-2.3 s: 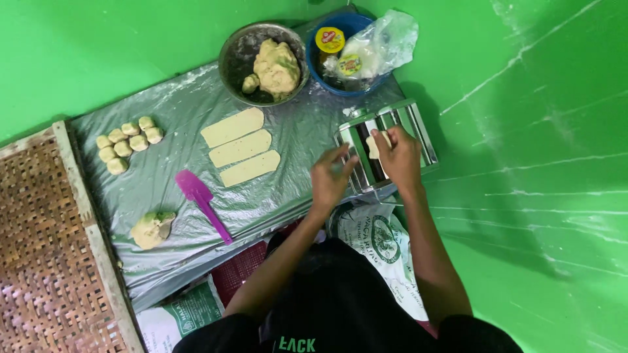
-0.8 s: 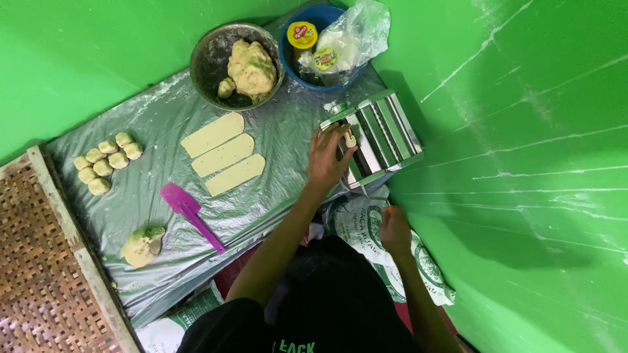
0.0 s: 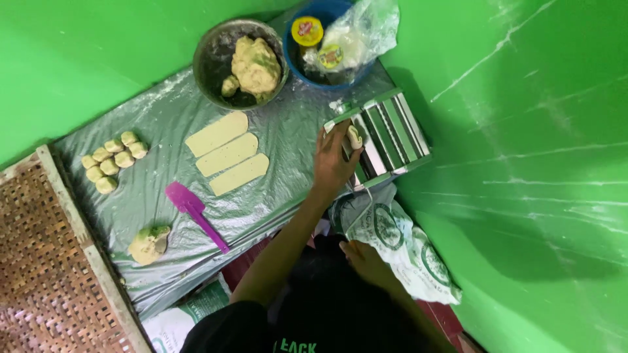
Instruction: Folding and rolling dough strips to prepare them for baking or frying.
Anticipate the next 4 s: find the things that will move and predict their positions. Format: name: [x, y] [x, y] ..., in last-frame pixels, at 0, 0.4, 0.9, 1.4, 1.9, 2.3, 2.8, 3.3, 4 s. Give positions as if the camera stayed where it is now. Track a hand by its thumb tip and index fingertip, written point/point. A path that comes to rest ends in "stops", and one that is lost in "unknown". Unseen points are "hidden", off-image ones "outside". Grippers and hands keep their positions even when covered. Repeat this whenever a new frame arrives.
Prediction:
flat dough strip: [354, 137] [360, 143] [360, 147] [361, 147] [357, 142] [329, 155] [331, 160] [329, 158] [321, 154]
pasta machine crank with orange grip: [348, 247] [405, 247] [428, 220] [387, 225] [362, 253] [423, 238] [428, 216] [383, 224] [393, 243]
left hand: [361, 149]/[350, 121] [335, 159]/[340, 152] [338, 157]/[347, 158] [337, 158]/[346, 155] [336, 156]/[343, 151] [330, 156]/[337, 153] [321, 157]/[327, 157] [319, 158]/[324, 158] [306, 154]/[312, 153]
right hand: [342, 247]/[352, 260] [397, 247]/[404, 261] [417, 215]/[424, 226] [380, 221]/[383, 235] [349, 250]/[360, 268] [412, 234]/[416, 251] [417, 210]/[424, 225] [378, 216]/[382, 237] [379, 243]/[390, 261]

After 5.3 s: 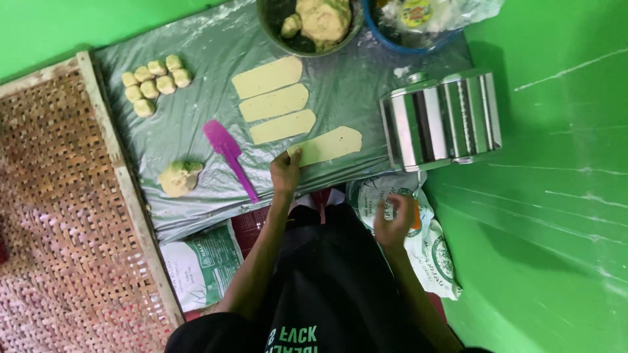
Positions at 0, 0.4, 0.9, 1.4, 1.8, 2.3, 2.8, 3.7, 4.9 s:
flat dough strip: [326, 146] [300, 151] [293, 156] [288, 157] stops
clear plastic cup with yellow-green lid: [414, 14] [414, 14] [414, 14] [414, 14] [412, 12] [383, 22] [340, 60] [351, 67] [435, 18]
left hand: [300, 151]/[301, 157] [275, 159]/[270, 157] [264, 167]/[256, 155] [307, 147]/[306, 142] [340, 130]/[339, 121] [348, 67]/[364, 63] [298, 68]/[311, 33] [314, 65]/[334, 53] [343, 111]/[353, 111]
right hand: [381, 198]/[386, 195] [330, 159]/[337, 148] [327, 161]/[334, 145] [380, 77]/[379, 70] [400, 32]/[403, 1] [398, 35]/[419, 23] [349, 90]/[339, 80] [349, 93]/[340, 83] [411, 116]/[417, 114]

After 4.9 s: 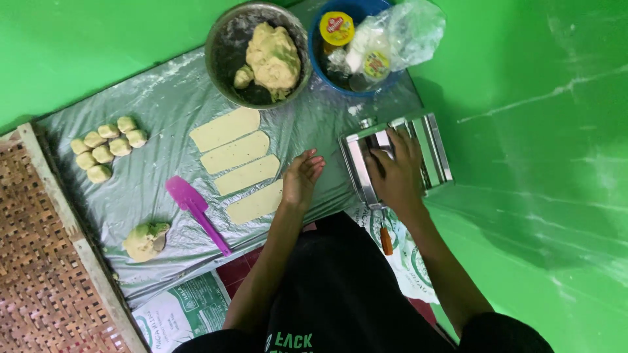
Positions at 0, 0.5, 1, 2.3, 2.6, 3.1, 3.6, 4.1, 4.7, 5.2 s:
left hand: [305, 152]/[315, 150] [305, 169]/[320, 165] [305, 178]/[322, 174] [301, 179]/[321, 174] [299, 179]/[320, 173] [300, 182]/[318, 172] [300, 181]/[318, 173] [294, 183]/[313, 175] [294, 183]/[313, 176] [289, 183]/[308, 176]
right hand: [366, 155]/[372, 152] [367, 179]/[374, 155] [360, 162]/[369, 137] [380, 168]/[376, 146] [381, 180]/[380, 157] [378, 160]/[372, 139] [341, 171]/[360, 144] [340, 164]/[371, 141] [356, 207]/[386, 185] [362, 156]/[381, 131]

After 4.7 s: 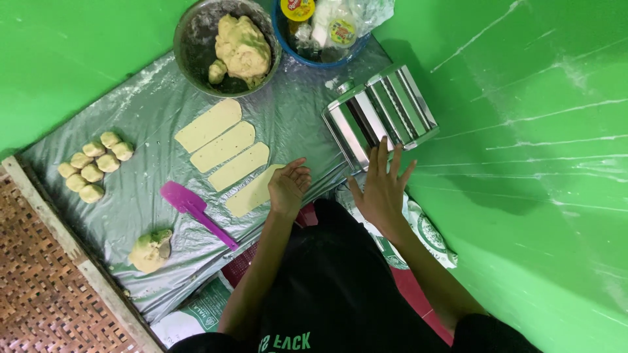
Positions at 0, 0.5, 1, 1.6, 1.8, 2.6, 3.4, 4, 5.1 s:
flat dough strip: [252, 192] [252, 192] [252, 192] [252, 192] [252, 192] [260, 191] [230, 213] [210, 214] [230, 214]
left hand: [285, 167]/[303, 158] [280, 168]/[298, 159] [281, 166]/[298, 156] [276, 168]/[292, 159] [275, 170]/[289, 162] [256, 200]/[240, 189] [225, 208]/[232, 232] [205, 214]/[226, 223] [228, 220]/[232, 220]
right hand: [350, 176]/[374, 149] [345, 124]/[359, 97] [344, 124]/[352, 109] [350, 116]/[353, 116] [328, 123]/[332, 123] [276, 180]/[283, 173] [240, 196]/[239, 193] [213, 256]/[209, 240] [228, 199]/[229, 193]

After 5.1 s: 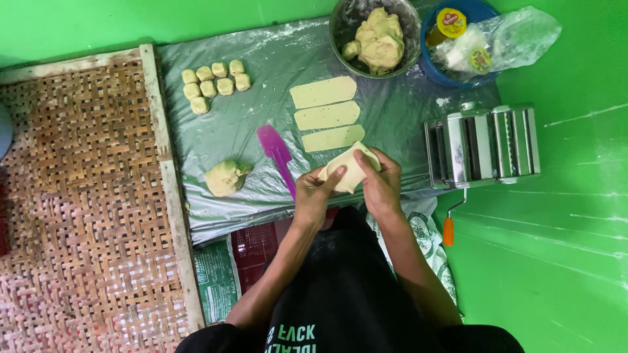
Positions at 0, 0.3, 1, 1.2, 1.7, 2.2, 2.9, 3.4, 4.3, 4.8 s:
flat dough strip: [349, 167] [340, 163] [332, 165] [331, 176] [331, 173] [332, 171] [343, 160] [340, 149] [369, 158] [461, 152]
left hand: [342, 172]/[341, 174] [328, 164]/[337, 158] [322, 165]/[333, 162] [329, 165]/[330, 165] [311, 161]/[325, 173] [310, 160]/[323, 165] [330, 154]/[333, 151] [345, 170]/[332, 145] [369, 171]/[363, 162] [423, 157]/[425, 138]
right hand: [356, 152]/[355, 148] [348, 163]/[352, 144] [335, 171]/[346, 161] [334, 175]/[338, 166] [348, 159]/[339, 168] [355, 152]/[342, 172] [351, 157]/[348, 154] [354, 152]/[351, 147] [385, 151]/[380, 158] [473, 149]/[469, 153]

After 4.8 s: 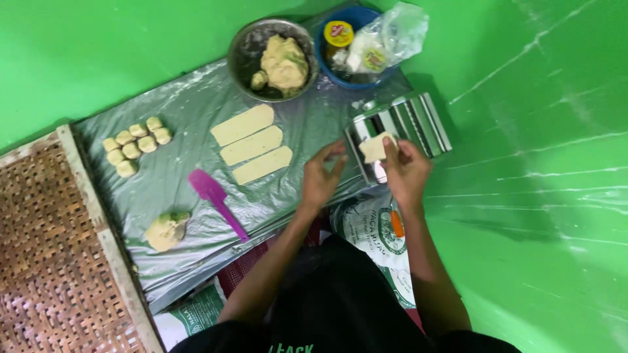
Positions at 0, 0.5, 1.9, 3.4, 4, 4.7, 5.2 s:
flat dough strip: [376, 147] [386, 131] [377, 134] [371, 148] [370, 147] [348, 157] [343, 156]
pasta machine crank with orange grip: [397, 224] [397, 224] [416, 232] [365, 248] [443, 227] [408, 219] [366, 243]
left hand: [346, 159]/[342, 141] [385, 145]/[389, 118] [384, 147]/[378, 119] [355, 155]/[359, 155] [346, 153]/[349, 154] [341, 155]/[342, 153] [306, 157]/[331, 152]
right hand: [388, 140]/[388, 145] [378, 135]/[389, 132] [412, 233]/[409, 243] [356, 244]/[364, 260] [431, 227]/[442, 244] [402, 213]/[409, 231] [359, 237]/[367, 256]

